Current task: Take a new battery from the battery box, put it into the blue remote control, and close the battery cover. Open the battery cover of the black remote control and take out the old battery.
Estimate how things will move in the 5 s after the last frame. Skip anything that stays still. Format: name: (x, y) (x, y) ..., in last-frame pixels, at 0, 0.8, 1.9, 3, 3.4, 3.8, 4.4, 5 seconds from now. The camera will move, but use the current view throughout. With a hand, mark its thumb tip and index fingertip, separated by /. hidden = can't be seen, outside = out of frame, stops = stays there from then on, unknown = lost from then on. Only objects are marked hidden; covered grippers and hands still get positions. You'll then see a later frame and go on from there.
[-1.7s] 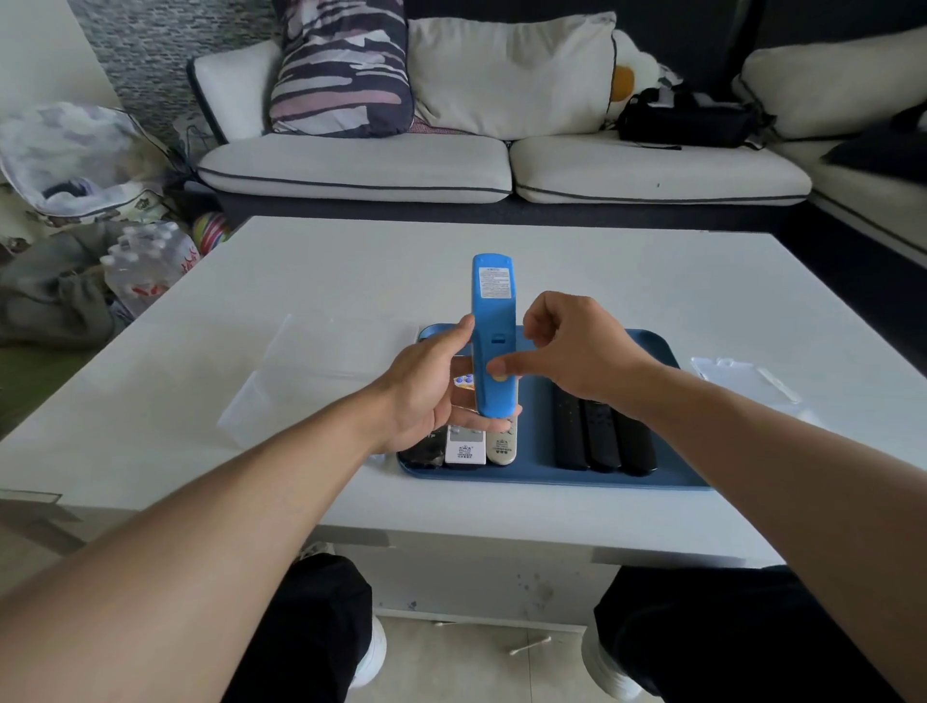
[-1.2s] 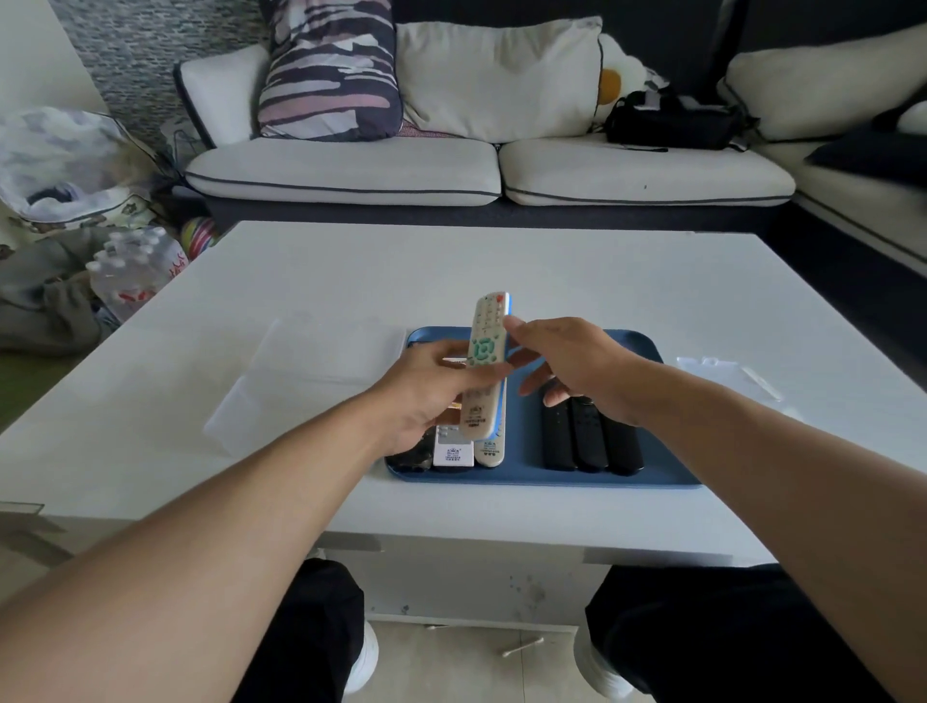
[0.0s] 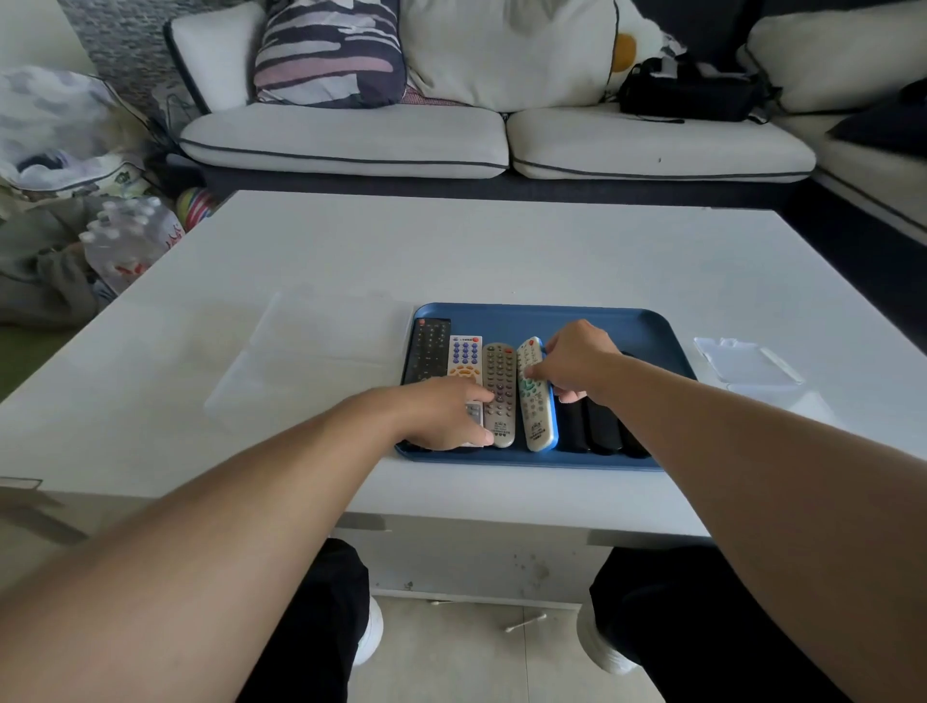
flat black remote control: (571, 420) (571, 420) (555, 357) (450, 268) (438, 269) (441, 293) (433, 311) (475, 320)
short black battery cover: hidden hidden hidden (508, 299) (498, 301) (489, 333) (545, 495) (561, 497)
dark blue battery: hidden hidden hidden hidden hidden hidden (463, 352) (497, 360)
dark blue battery: hidden hidden hidden hidden hidden hidden (451, 357) (485, 363)
left hand: (494, 433)/(491, 387) (531, 457)/(544, 407) (597, 412)/(554, 377) (476, 285)/(474, 280) (474, 293)/(459, 285) (462, 305)/(450, 300) (450, 308)/(442, 307) (484, 316)/(483, 319)
right hand: (524, 371)/(543, 370) (569, 355)/(571, 357) (563, 298)/(559, 300) (501, 291)/(504, 306) (492, 298)/(501, 300) (494, 348)/(498, 327) (554, 500)/(555, 482) (563, 480)/(578, 457)

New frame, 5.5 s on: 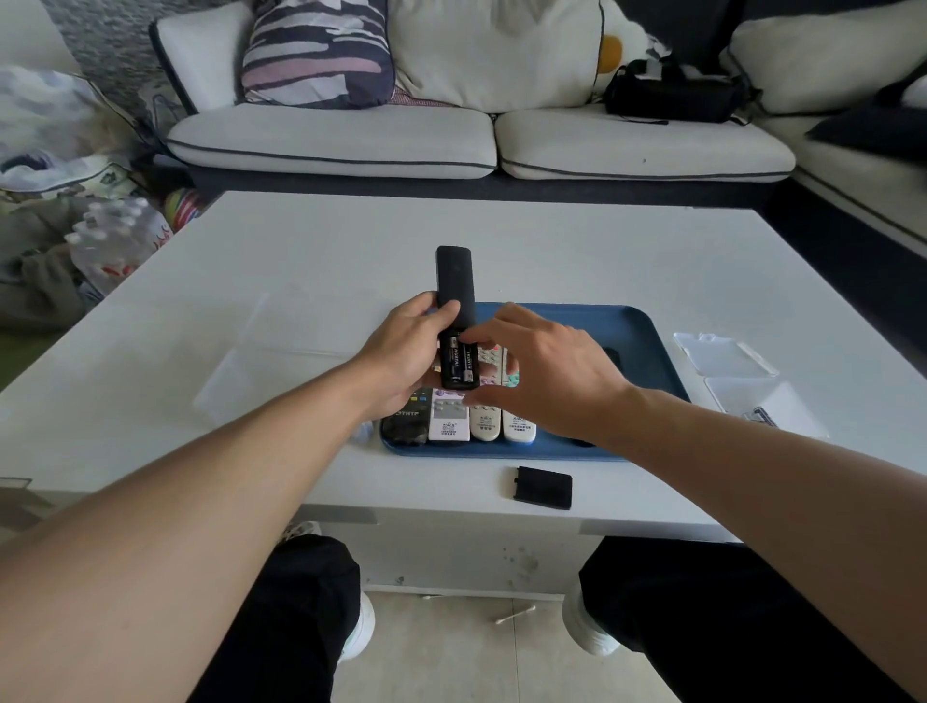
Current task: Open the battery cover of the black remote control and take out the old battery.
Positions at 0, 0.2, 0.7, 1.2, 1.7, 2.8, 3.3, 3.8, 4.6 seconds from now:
flat black remote control: (458, 317) (457, 313) (470, 333) (483, 348) (489, 324) (494, 324) (497, 326) (487, 318) (472, 326)
dark blue battery: (468, 359) (470, 356) (481, 379) (493, 390) (502, 367) hidden hidden hidden hidden
dark blue battery: (455, 361) (458, 358) (471, 379) (483, 391) (491, 373) (478, 364) (470, 374) (473, 362) hidden
left hand: (458, 306)/(469, 319) (456, 302)/(473, 313) (473, 319)/(489, 328) (476, 330)/(502, 349) (487, 313)/(496, 309) (493, 301)/(520, 334) (489, 306)/(508, 329) (483, 303)/(496, 333) (474, 327)/(482, 330)
right hand: (464, 394)/(462, 337) (469, 381)/(458, 332) (476, 395)/(476, 350) (483, 422)/(484, 364) (493, 363)/(506, 378) (503, 342)/(488, 351) (475, 372)/(466, 360) (481, 368)/(462, 356) (485, 347)/(462, 348)

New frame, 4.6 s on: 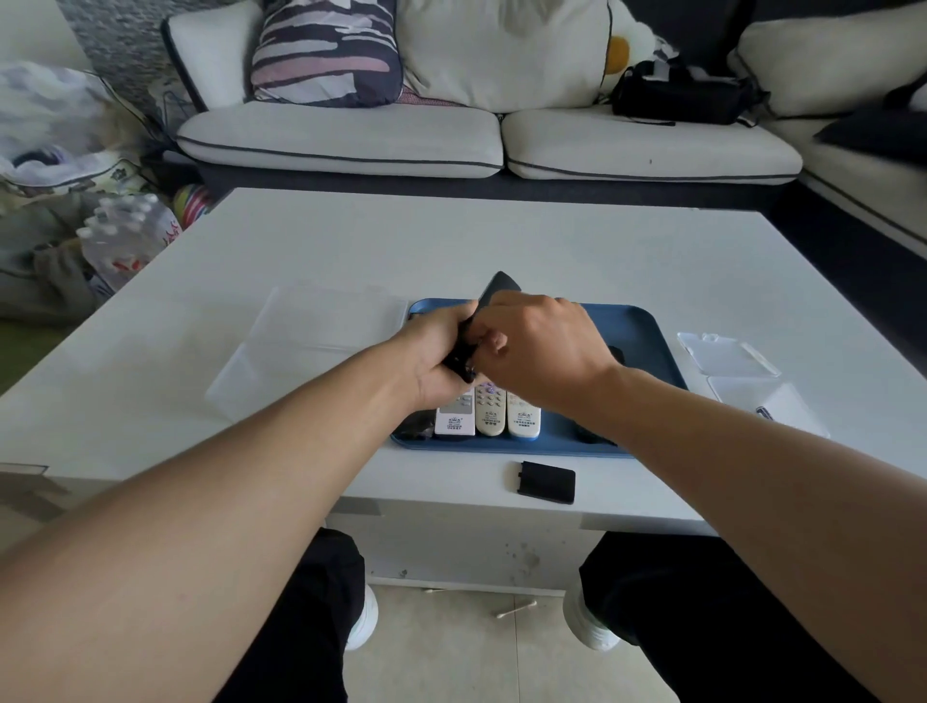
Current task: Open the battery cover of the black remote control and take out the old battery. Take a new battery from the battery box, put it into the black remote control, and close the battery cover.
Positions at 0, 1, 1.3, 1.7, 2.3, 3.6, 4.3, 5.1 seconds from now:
flat black remote control: (479, 322) (444, 316) (442, 329) (460, 322) (502, 323) (358, 297) (277, 320) (301, 297)
dark blue battery: hidden hidden hidden hidden hidden (345, 403) (324, 403) (357, 290)
dark blue battery: hidden hidden hidden hidden hidden (353, 401) (359, 345) (367, 268)
left hand: (480, 324)/(489, 326) (442, 298)/(457, 320) (432, 311)/(452, 330) (453, 301)/(476, 323) (491, 307)/(519, 331) (348, 277)/(372, 296) (258, 305)/(286, 322) (278, 288)/(303, 287)
right hand: (492, 343)/(469, 344) (451, 358)/(441, 363) (439, 373)/(420, 358) (559, 350)/(556, 364) (745, 398)/(741, 396) (464, 345)/(452, 354) (340, 389)/(324, 400) (366, 283)/(358, 281)

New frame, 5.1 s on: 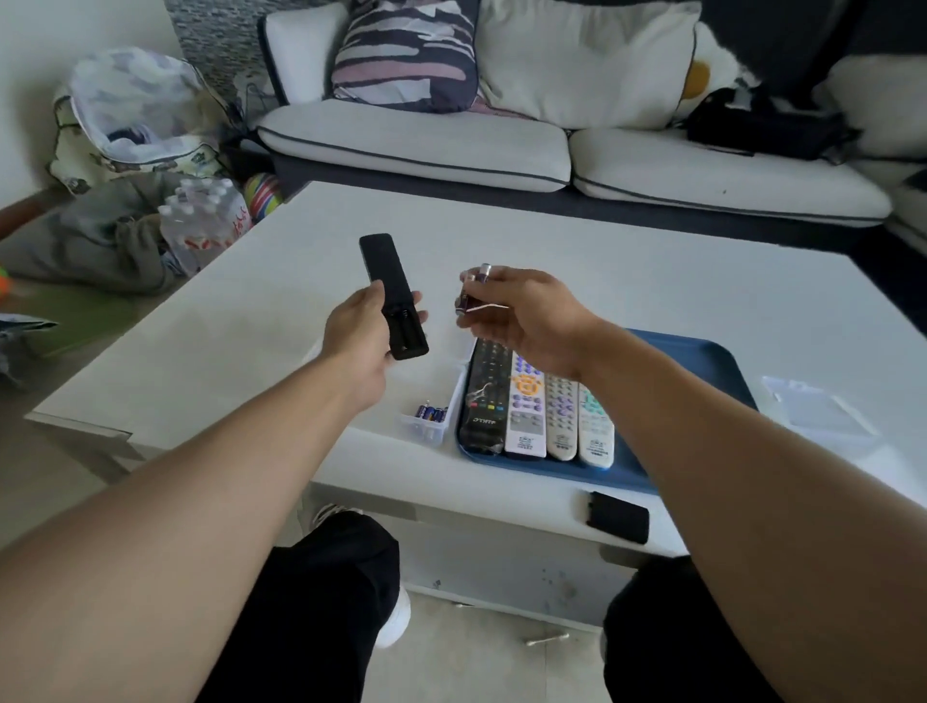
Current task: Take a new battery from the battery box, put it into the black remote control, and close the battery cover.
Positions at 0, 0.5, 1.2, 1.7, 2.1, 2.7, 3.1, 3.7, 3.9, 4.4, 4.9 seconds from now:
flat black remote control: (394, 296) (520, 304) (580, 316) (559, 311) (543, 304) (529, 291) (531, 291) (560, 303) (565, 309) (542, 312) (538, 313)
dark blue battery: (465, 297) (558, 314) (583, 351) (565, 350) (561, 346) (559, 334) (559, 340) (572, 350) (574, 356) (554, 361) (547, 355)
dark blue battery: (481, 277) (551, 294) (652, 318) (646, 322) (615, 330) (599, 322) (585, 333) (593, 346) (595, 355) (568, 360) (563, 353)
left hand: (375, 285)/(396, 286) (513, 283)/(527, 299) (577, 315)/(597, 323) (567, 327)/(569, 314) (556, 320)/(549, 306) (562, 309)/(538, 291) (571, 308)/(540, 291) (589, 330)/(570, 306) (591, 335)/(577, 310) (572, 336)/(556, 312) (544, 312)/(550, 316)
right hand: (468, 290)/(460, 288) (558, 301)/(563, 296) (577, 345)/(592, 322) (642, 336)/(615, 313) (600, 332)/(613, 322) (595, 328)/(598, 322) (575, 338)/(600, 346) (570, 365)/(612, 353) (569, 373)/(608, 360) (574, 376)/(602, 401) (622, 542)/(634, 500)

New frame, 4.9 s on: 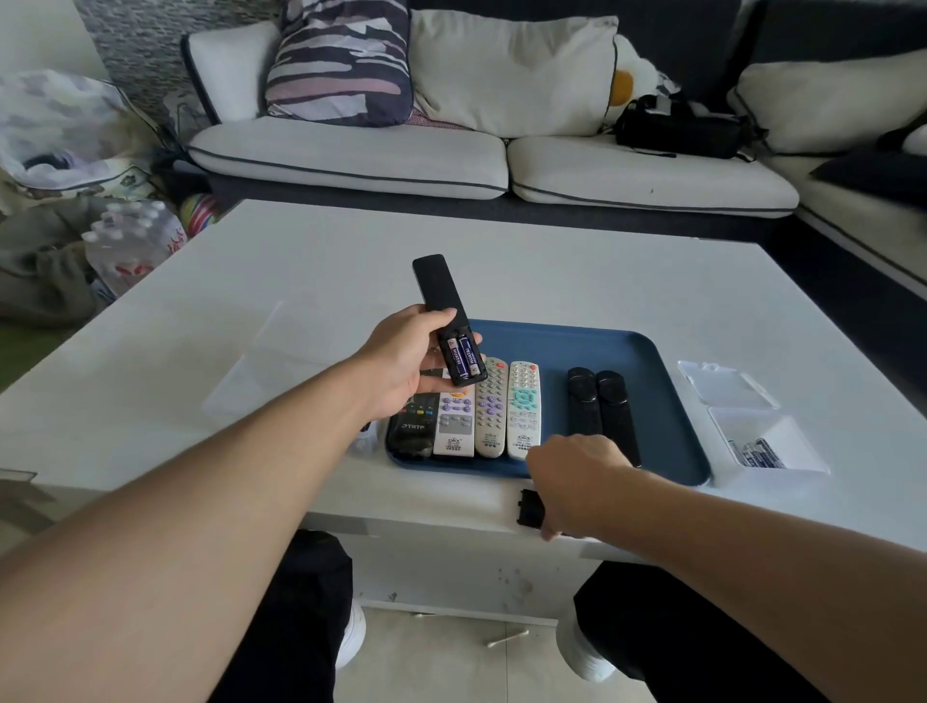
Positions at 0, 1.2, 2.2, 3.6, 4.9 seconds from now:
flat black remote control: (449, 319) (484, 299) (500, 298) (605, 374) (577, 411)
short black battery cover: (536, 509) (507, 342) (510, 343) hidden hidden
rounded black remote control: (584, 406) (584, 406) (584, 406) (584, 406) (605, 415)
left hand: (454, 318)/(461, 320) (490, 335)/(484, 312) (488, 326)/(492, 307) (520, 450)/(522, 392) (525, 468)/(538, 412)
right hand: (543, 533)/(552, 491) (502, 346)/(524, 346) (518, 341)/(513, 360) (596, 381)/(606, 399) (576, 441)/(590, 428)

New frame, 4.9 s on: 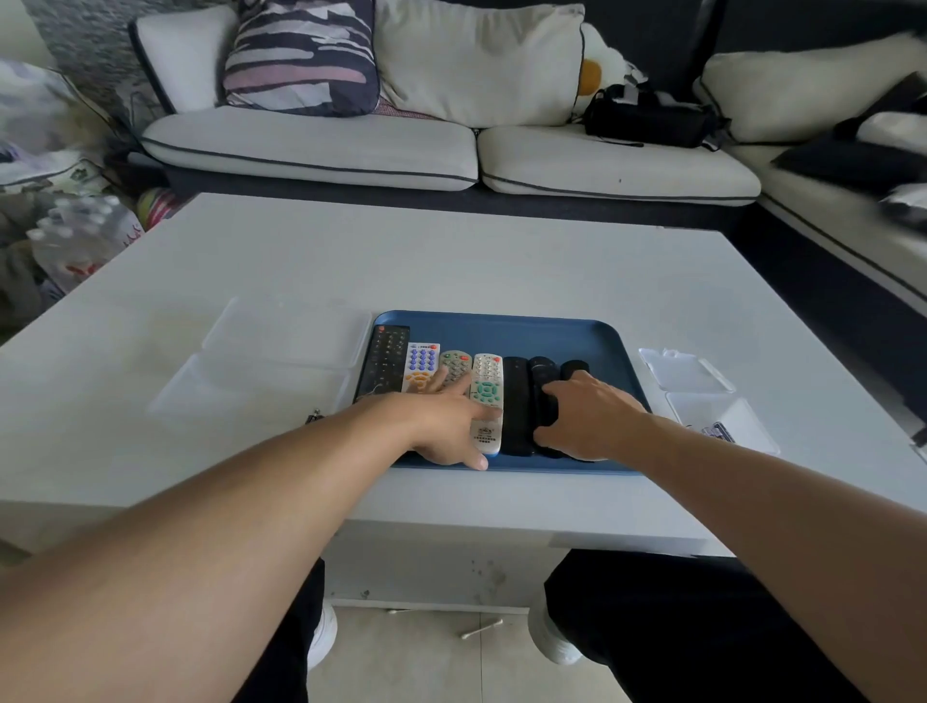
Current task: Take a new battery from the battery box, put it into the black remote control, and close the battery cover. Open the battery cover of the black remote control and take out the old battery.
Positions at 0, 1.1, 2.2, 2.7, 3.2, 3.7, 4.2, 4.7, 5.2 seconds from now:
rounded black remote control: (545, 404) (458, 288) (405, 311) (365, 312) (421, 321) (439, 299) (439, 303) (432, 308) (443, 310)
long black battery cover: hidden (484, 311) (453, 322) (455, 429) (488, 495) stops
left hand: (485, 460)/(500, 404) (470, 296)/(461, 295) (417, 302)/(414, 306) (358, 288)/(363, 302) (419, 305)/(433, 320) (433, 284)/(450, 286) (441, 285)/(448, 305) (430, 294)/(440, 312) (444, 299)/(450, 311)
right hand: (536, 431)/(551, 417) (496, 310)/(498, 314) (455, 347)/(457, 313) (469, 448)/(469, 424) (495, 516)/(501, 471) (488, 450)/(513, 428) (448, 373)/(442, 330) (448, 364)/(432, 327) (442, 383)/(440, 361)

